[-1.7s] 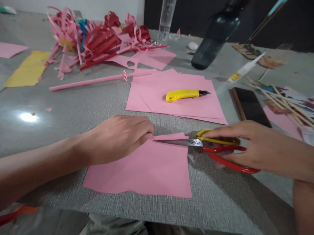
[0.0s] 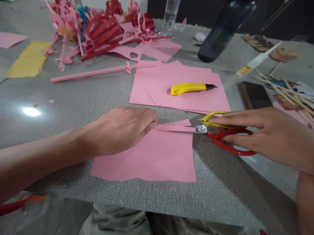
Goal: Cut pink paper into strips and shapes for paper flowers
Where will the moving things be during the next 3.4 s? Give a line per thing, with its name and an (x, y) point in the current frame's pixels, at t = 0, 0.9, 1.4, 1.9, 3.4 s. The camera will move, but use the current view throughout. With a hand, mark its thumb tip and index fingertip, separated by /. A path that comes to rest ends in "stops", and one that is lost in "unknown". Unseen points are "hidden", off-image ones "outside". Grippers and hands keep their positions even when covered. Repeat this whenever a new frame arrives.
scissors with red and yellow handles: hidden (226, 125) (245, 87) (234, 95) (246, 90)
pink paper sheet with cut strips: (148, 154) (146, 147) (159, 137) (162, 132) (175, 143)
left hand: (149, 122)/(146, 130) (149, 117)/(145, 124) (148, 103)/(142, 116) (152, 85)/(153, 106) (162, 110)/(159, 122)

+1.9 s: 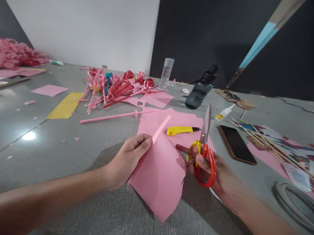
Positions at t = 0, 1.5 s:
pink paper sheet with cut strips: (160, 171) (170, 181)
left hand: (154, 138)/(154, 150) (160, 153)/(158, 161)
right hand: (194, 155)/(194, 156) (188, 156)/(199, 152)

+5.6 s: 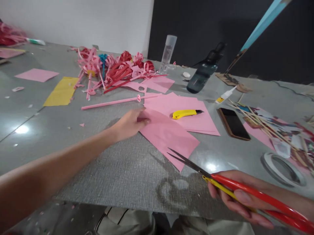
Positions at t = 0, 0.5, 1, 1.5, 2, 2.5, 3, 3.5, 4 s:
scissors with red and yellow handles: hidden (205, 176) (214, 153) (221, 136) (241, 136) (234, 139) (239, 141) (247, 143) (251, 141)
pink paper sheet with cut strips: (168, 135) (168, 135) (170, 138) (168, 123) (175, 127) (163, 161) (165, 157) (161, 155) (169, 151)
left hand: (149, 120)/(150, 119) (149, 120)/(148, 119) (148, 121)/(151, 119) (148, 114)/(148, 113) (154, 119)/(152, 113) (149, 121)/(152, 111) (154, 123)/(153, 111) (152, 119)/(152, 116) (156, 120)/(151, 110)

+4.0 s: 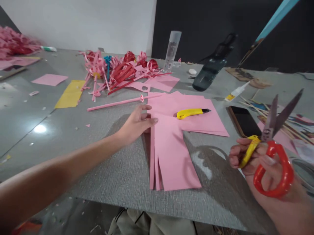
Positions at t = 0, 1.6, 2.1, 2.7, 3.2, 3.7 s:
scissors with red and yellow handles: (265, 144) (277, 171) (283, 173) outside outside outside
pink paper sheet with cut strips: (171, 153) (165, 157) (164, 158) (176, 190) (154, 187) (155, 191)
right hand: (259, 152)/(242, 143) (277, 179)/(246, 171) (287, 177)/(246, 167) outside/(258, 209) unknown

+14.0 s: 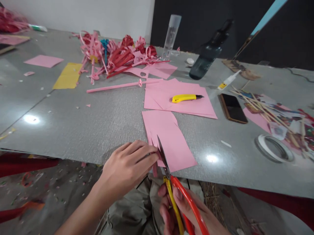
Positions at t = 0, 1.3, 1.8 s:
right hand: (172, 184)/(162, 195) (167, 183)/(163, 197) (169, 184)/(166, 201)

